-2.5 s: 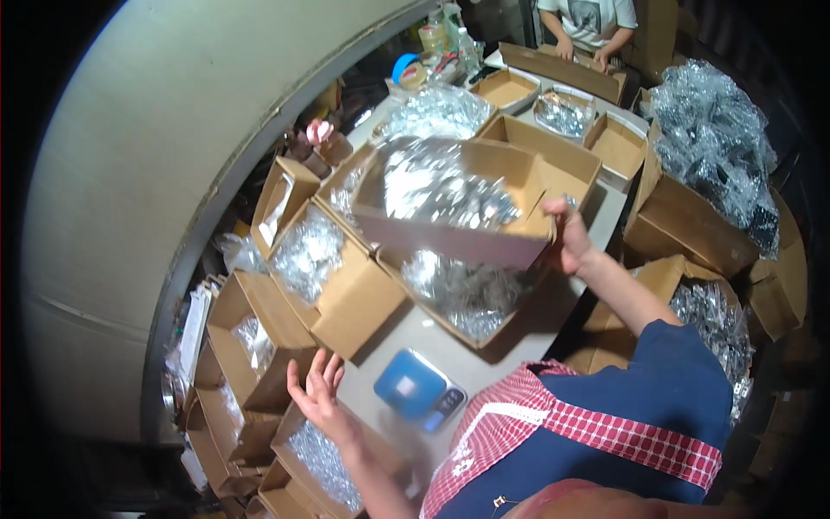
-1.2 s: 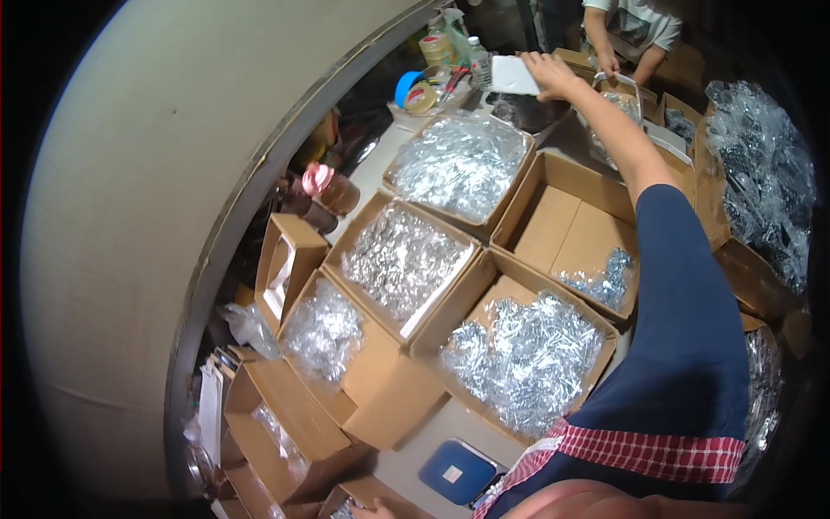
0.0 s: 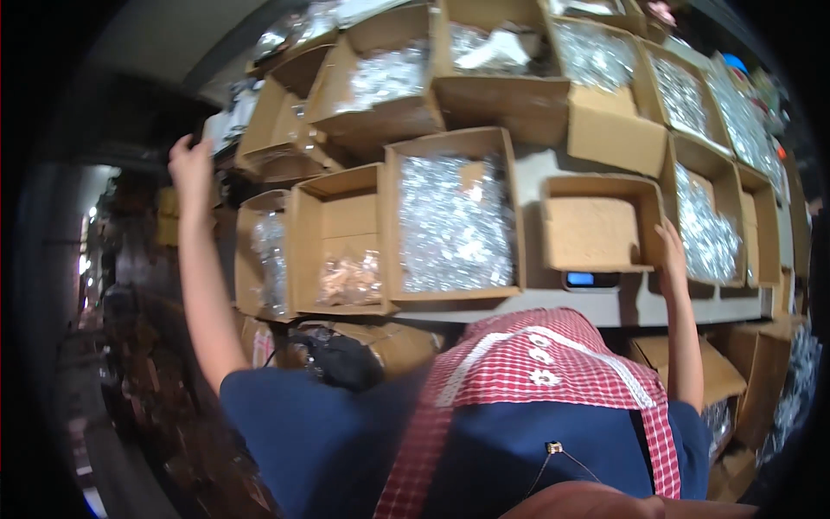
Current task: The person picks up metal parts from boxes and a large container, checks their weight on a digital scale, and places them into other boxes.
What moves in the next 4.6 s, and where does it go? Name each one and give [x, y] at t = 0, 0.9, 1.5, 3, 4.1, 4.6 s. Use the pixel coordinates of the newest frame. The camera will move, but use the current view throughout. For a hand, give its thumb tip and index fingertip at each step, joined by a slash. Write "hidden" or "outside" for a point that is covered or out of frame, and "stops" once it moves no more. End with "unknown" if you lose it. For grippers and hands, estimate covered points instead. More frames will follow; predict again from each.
clear packets of small fittings: hidden [324, 101] [403, 74] [591, 171] [599, 240] [599, 240]
bunch of small hardware packets: hidden hidden hidden hidden [595, 161] [643, 119]
left hand: [207, 138]/[188, 137] [329, 89]/[325, 91] [409, 68]/[406, 60] [631, 154]/[618, 166] [612, 120]/[613, 137] [649, 86]/[653, 86]
right hand: [660, 228]/[662, 218] [713, 268]/[708, 266] [705, 265]/[704, 261] [690, 246]/[687, 238] [636, 91]/[626, 96] [656, 136]/[662, 124]

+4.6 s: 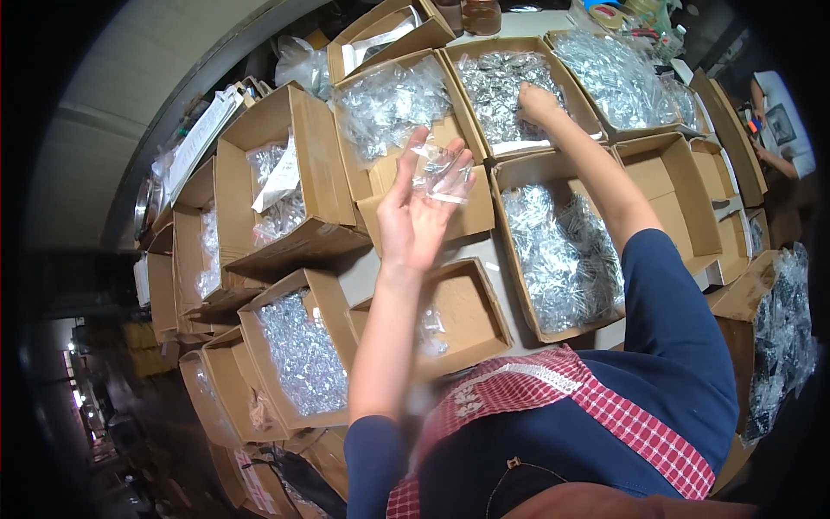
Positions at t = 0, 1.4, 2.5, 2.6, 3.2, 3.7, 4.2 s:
bunch of small hardware packets: [441, 173] [475, 217] [430, 309] stops
small bag of silver screws: hidden hidden [658, 226] [659, 207] [611, 224] [476, 251] [476, 258]
left hand: [402, 160]/[425, 134] [446, 211]/[472, 188] [437, 323]/[430, 295] [429, 324]/[414, 293] [380, 346]/[375, 337] [260, 352]/[252, 341] [332, 283]/[331, 285]
right hand: [522, 112]/[526, 93] [612, 102]/[610, 97] [663, 225]/[661, 217] [678, 211]/[671, 202] [617, 230]/[607, 227] [523, 270]/[498, 247] [596, 257]/[594, 241]

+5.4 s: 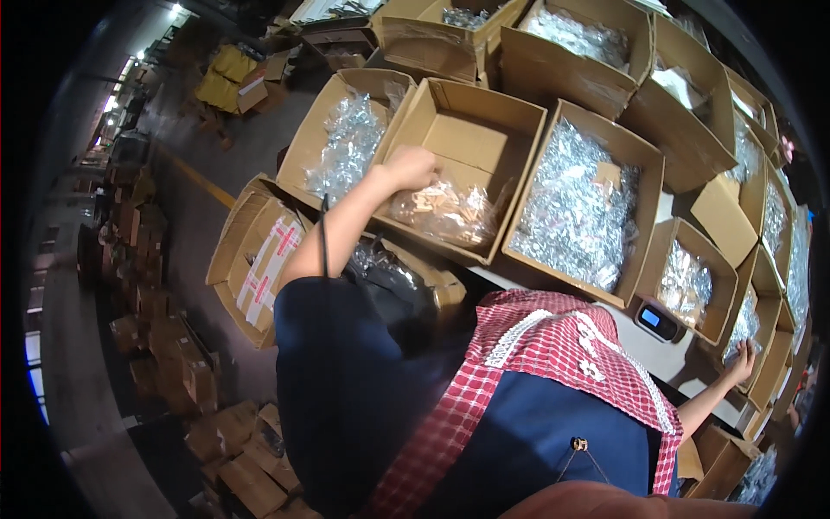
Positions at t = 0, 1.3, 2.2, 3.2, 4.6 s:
bag of wooden dowels: [421, 195] [433, 102] [687, 279] stops
small bag of metal fasteners: hidden [469, 61] [661, 266] hidden hidden
large bag of metal brackets: hidden hidden hidden [357, 381] [720, 288]
left hand: [435, 177]/[440, 167] [448, 63]/[471, 58] [519, 256]/[509, 238] [342, 372]/[348, 375] [701, 292]/[699, 268]
right hand: [745, 347]/[749, 340] [745, 360]/[747, 356] [675, 488]/[671, 495] [722, 460]/[725, 460] [719, 319]/[711, 293]

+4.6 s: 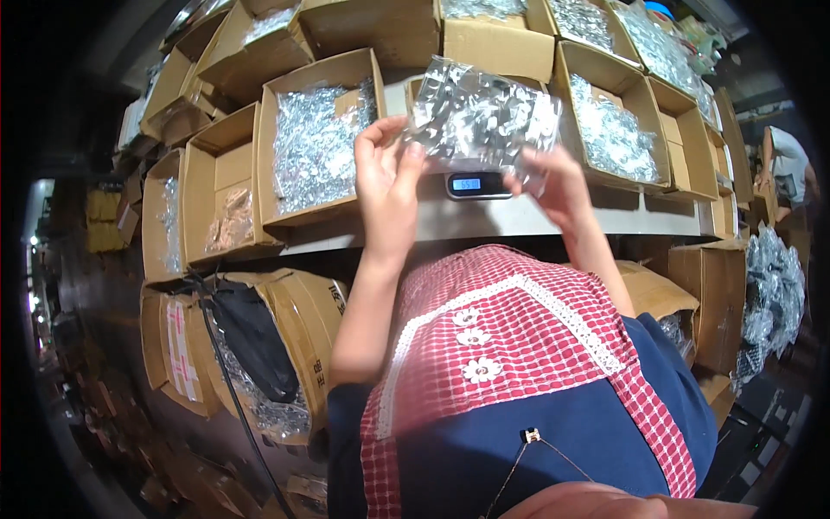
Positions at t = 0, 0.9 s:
left hand: [420, 144]/[404, 123] [339, 171]/[335, 154]
right hand: [528, 155]/[516, 135] [640, 187]/[628, 181]

